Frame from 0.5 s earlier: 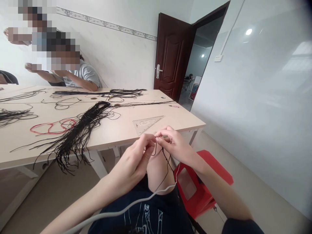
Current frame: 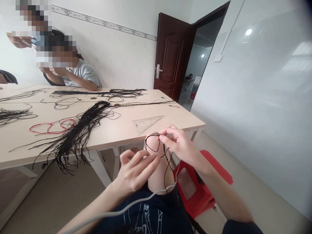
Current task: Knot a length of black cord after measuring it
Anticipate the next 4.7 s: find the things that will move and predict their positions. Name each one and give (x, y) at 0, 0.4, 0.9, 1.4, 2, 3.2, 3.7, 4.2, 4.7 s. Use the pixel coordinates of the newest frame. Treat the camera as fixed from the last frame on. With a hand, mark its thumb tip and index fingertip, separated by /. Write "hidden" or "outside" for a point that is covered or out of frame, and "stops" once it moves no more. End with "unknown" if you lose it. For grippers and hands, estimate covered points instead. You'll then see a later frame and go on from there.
black cord: (158, 144) (158, 144) (157, 144) (157, 143) (158, 146) (157, 157) (157, 162) stops
left hand: (154, 161)/(159, 158) (155, 158)/(164, 155) (157, 151)/(164, 148) (146, 151)/(151, 151) (158, 149)/(162, 148) (115, 153)/(121, 152) (109, 135)/(118, 139) (102, 113)/(111, 117) (80, 86)/(82, 87)
right hand: (159, 136)/(157, 141) (158, 139)/(156, 144) (156, 137)/(153, 141) (160, 135)/(157, 139) (156, 138)/(152, 143) (160, 154)/(160, 161) (161, 164)/(162, 170) (161, 162)/(156, 169) (162, 165)/(157, 171)

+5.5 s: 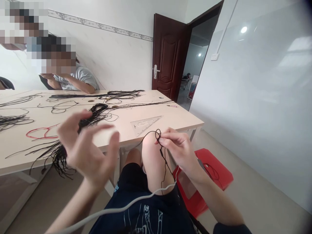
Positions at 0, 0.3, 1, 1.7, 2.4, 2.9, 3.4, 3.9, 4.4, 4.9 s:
black cord: (159, 142) (152, 139) (156, 143) (154, 142) (155, 147) (157, 144) (156, 145) (154, 145) (154, 146) (156, 147)
left hand: (119, 130)/(114, 123) (152, 145)/(154, 143) (151, 162)/(153, 164) (141, 142)/(148, 144) (143, 135)/(149, 137) (153, 151)/(154, 150) (153, 147)/(153, 145) (151, 143)/(152, 144) stops
right hand: (158, 140)/(151, 145) (152, 137)/(145, 141) (158, 135)/(152, 140) (157, 142)/(150, 145) (156, 148)/(154, 155) (159, 144)/(153, 147) (159, 143)/(153, 145) (156, 145)/(151, 147) (155, 147)/(150, 146) (156, 149)/(153, 150)

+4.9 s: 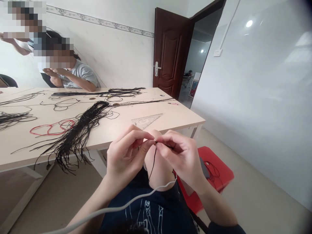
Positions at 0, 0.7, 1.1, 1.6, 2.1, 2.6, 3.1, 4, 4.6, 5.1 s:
black cord: (156, 145) (157, 146) (157, 146) (157, 147) (157, 145) (161, 143) (162, 146) (162, 146) (162, 150) (161, 150)
left hand: (151, 139)/(154, 142) (148, 140)/(151, 144) (149, 139)/(151, 143) (152, 142)/(153, 143) (151, 148)/(148, 139) (155, 147)/(160, 147) (157, 150)/(156, 158) (152, 144)/(158, 140) (151, 149)/(153, 151) (158, 149)/(161, 157)
right hand: (156, 147)/(152, 148) (156, 148)/(156, 153) (157, 147)/(154, 153) (160, 147)/(156, 154) (160, 147)/(155, 149) (164, 145)/(159, 148) (164, 144)/(162, 158) (165, 148)/(159, 151) (166, 152)/(158, 153) (166, 154)/(162, 152)

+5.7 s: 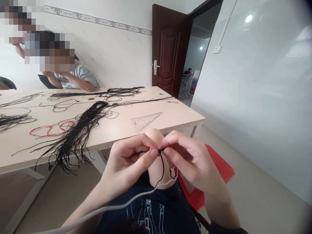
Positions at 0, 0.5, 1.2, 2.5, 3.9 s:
black cord: (160, 152) (162, 155) (163, 155) (166, 145) (163, 145)
left hand: (156, 151)/(154, 158) (155, 157)/(157, 161) (153, 159)/(159, 157) (154, 147)/(161, 143) (154, 139)/(157, 145)
right hand: (164, 152)/(160, 152) (167, 159)/(164, 157) (168, 160)/(166, 160) (168, 148)/(167, 150) (163, 149)/(158, 142)

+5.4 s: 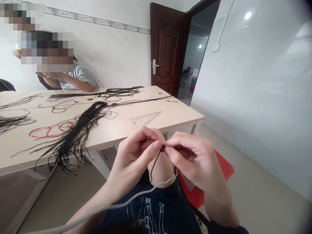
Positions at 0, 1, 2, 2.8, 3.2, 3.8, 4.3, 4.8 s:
left hand: (160, 143)/(161, 147) (162, 142)/(167, 143) (161, 148)/(166, 149) stops
right hand: (166, 149)/(163, 159) (170, 140)/(166, 150) (170, 155)/(164, 160) (169, 158)/(165, 154) (171, 156)/(165, 152) (167, 154)/(163, 150) (167, 153)/(163, 153) (165, 151)/(158, 156)

